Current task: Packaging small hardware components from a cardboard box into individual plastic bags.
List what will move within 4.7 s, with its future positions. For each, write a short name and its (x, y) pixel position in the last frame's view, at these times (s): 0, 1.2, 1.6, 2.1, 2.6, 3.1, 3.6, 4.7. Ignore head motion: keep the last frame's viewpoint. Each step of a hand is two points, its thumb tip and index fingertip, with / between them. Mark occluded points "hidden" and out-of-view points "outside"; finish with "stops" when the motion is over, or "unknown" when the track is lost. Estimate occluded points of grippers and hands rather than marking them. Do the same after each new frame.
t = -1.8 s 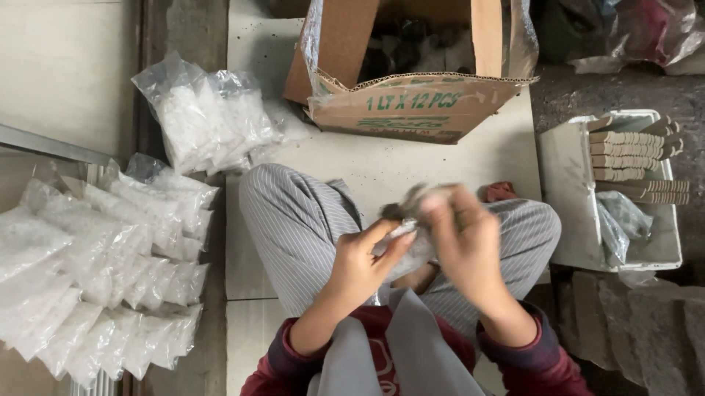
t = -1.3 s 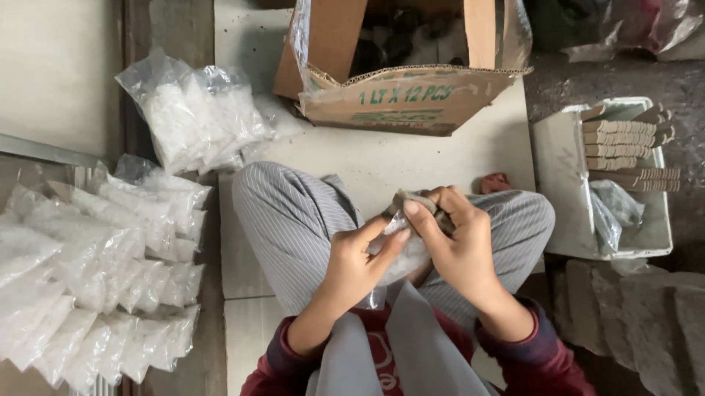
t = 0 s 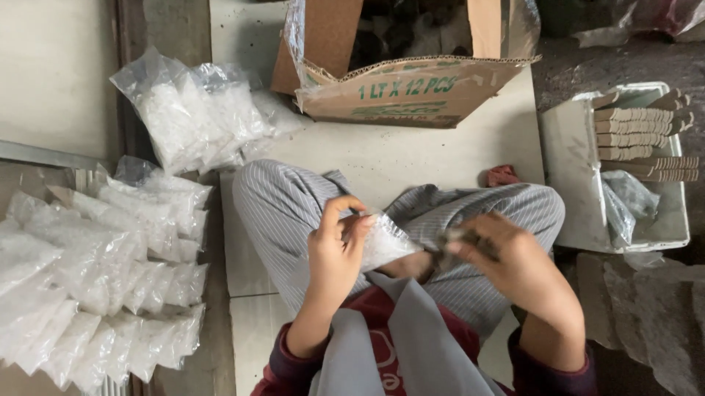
clear plastic bag of white pieces: (386, 242) (401, 266) (399, 259) (383, 238) (339, 209) (386, 193) (367, 191) (379, 194)
olive-grey cloth rag: (460, 244) (448, 198) (416, 240) (429, 230) (425, 252) (428, 229) (478, 203) (404, 197)
left hand: (369, 215)/(368, 212) (381, 232)/(377, 231) (388, 226)/(386, 222) (359, 212)/(362, 208) (297, 187)/(303, 183) (373, 248)/(373, 226) (331, 177)/(362, 149) (377, 212)/(396, 195)
right hand: (456, 244)/(461, 237) (462, 187)/(454, 193) (410, 239)/(414, 244) (426, 238)/(423, 217) (425, 240)/(427, 243) (420, 218)/(421, 183) (467, 227)/(497, 172) (416, 211)/(408, 174)

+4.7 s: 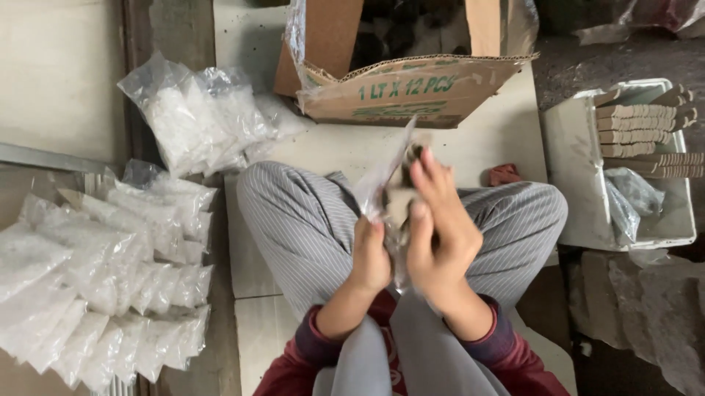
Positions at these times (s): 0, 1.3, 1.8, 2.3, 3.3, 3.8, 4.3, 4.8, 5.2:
clear plastic bag of white pieces: (380, 192) (386, 236) (400, 256) (394, 244) (396, 252) (412, 245) (421, 225) (406, 236) (405, 245)
olive-grey cloth rag: (403, 192) (406, 206) (404, 200) (430, 148) (436, 203) (439, 206) (524, 207) (438, 227) (437, 229)
left hand: (379, 210)/(398, 193) (381, 199)/(397, 202) (398, 228)/(388, 261) (379, 223)/(372, 260) (379, 229)/(390, 246) (407, 214)/(419, 214) (403, 219)/(400, 214) (400, 217)/(392, 231) (412, 222)/(407, 226)
right hand: (416, 205)/(407, 169) (399, 221)/(399, 212) (388, 198)/(393, 181) (430, 145)/(426, 120) (412, 221)/(421, 193) (420, 222)/(438, 209) (566, 223)/(542, 165) (429, 239)/(426, 205) (436, 232)/(423, 201)

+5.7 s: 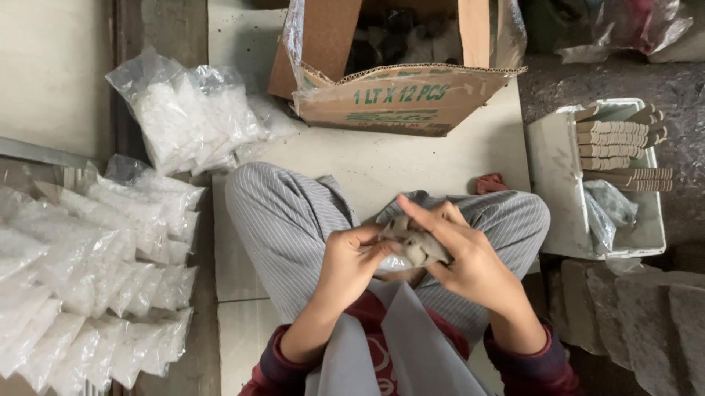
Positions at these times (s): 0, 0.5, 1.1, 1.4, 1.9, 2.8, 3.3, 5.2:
clear plastic bag of white pieces: (394, 259) (393, 263) (402, 264) (398, 265) (386, 254) (376, 252) (390, 259) (345, 214)
olive-grey cloth rag: (416, 242) (419, 253) (419, 242) (413, 247) (415, 235) (415, 245) (461, 228) (330, 287)
left hand: (407, 242)/(401, 247) (404, 243)/(398, 255) (405, 245)/(385, 267) (404, 233)/(401, 251) (393, 217)/(393, 215) (379, 205)/(383, 211) (382, 219)/(390, 219) (287, 188)/(293, 154)
right hand: (414, 253)/(410, 201) (411, 253)/(399, 215) (433, 249)/(400, 203) (429, 256)/(389, 208) (402, 243)/(390, 188) (403, 264)/(388, 205) (450, 240)/(429, 196) (321, 304)/(302, 292)

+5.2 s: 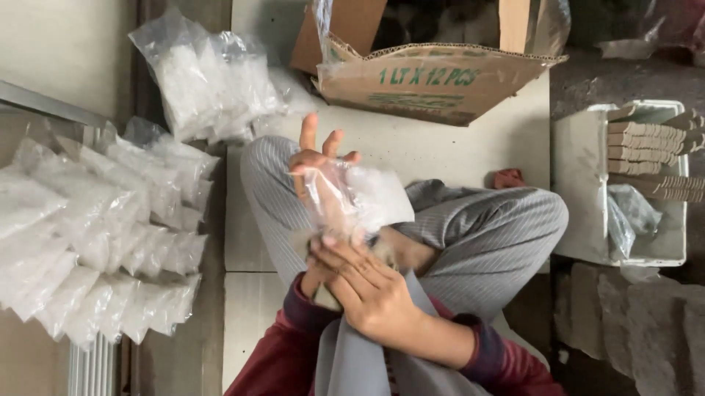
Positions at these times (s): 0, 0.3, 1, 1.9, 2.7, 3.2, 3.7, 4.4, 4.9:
clear plastic bag of white pieces: (361, 198) (358, 216) (377, 239) (358, 206) (358, 196) (340, 195) (377, 195) (369, 197) (393, 178)
olive-grey cloth rag: (344, 267) (468, 265) (393, 202) (481, 216) (408, 254) (387, 229) (405, 215) (414, 185) (388, 216)
left hand: (305, 166)/(314, 131) (303, 213)/(338, 221) (318, 265)/(352, 265) (332, 199)/(345, 176) (328, 166)/(348, 162) (356, 164)/(391, 149) (362, 196)/(367, 173) (375, 213)/(375, 238) (376, 210)/(400, 190)
right hand: (334, 283)/(315, 270) (452, 233)/(470, 262) (392, 190)/(384, 205) (503, 222)/(489, 165) (413, 265)/(397, 238) (385, 260)/(361, 215) (397, 216)/(389, 199) (404, 195)/(396, 168) (389, 223)/(375, 205)

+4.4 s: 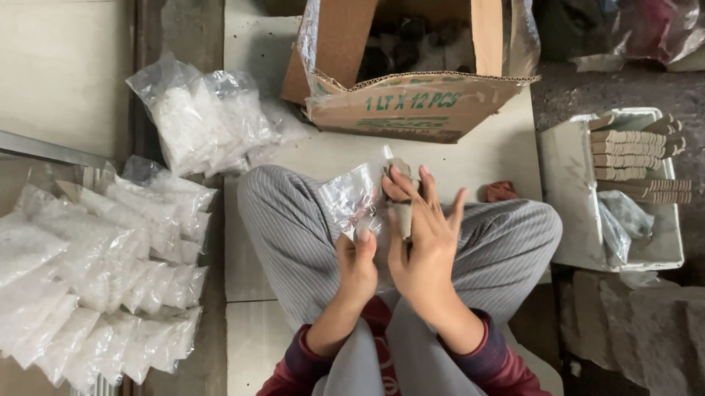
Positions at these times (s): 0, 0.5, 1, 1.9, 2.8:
clear plastic bag of white pieces: (361, 211) (382, 192) (389, 220) (335, 198) (302, 200)
olive-grey cloth rag: (401, 198) (378, 231) (438, 194) (422, 228) (384, 212)
left hand: (368, 227)/(370, 251) (366, 224)/(390, 203) (406, 240)/(400, 205) (291, 206)/(306, 167) (259, 199)/(279, 162)
right hand: (393, 208)/(383, 183) (379, 238)/(365, 220) (438, 200)/(428, 163) (437, 209)/(418, 195) (359, 216)/(355, 197)

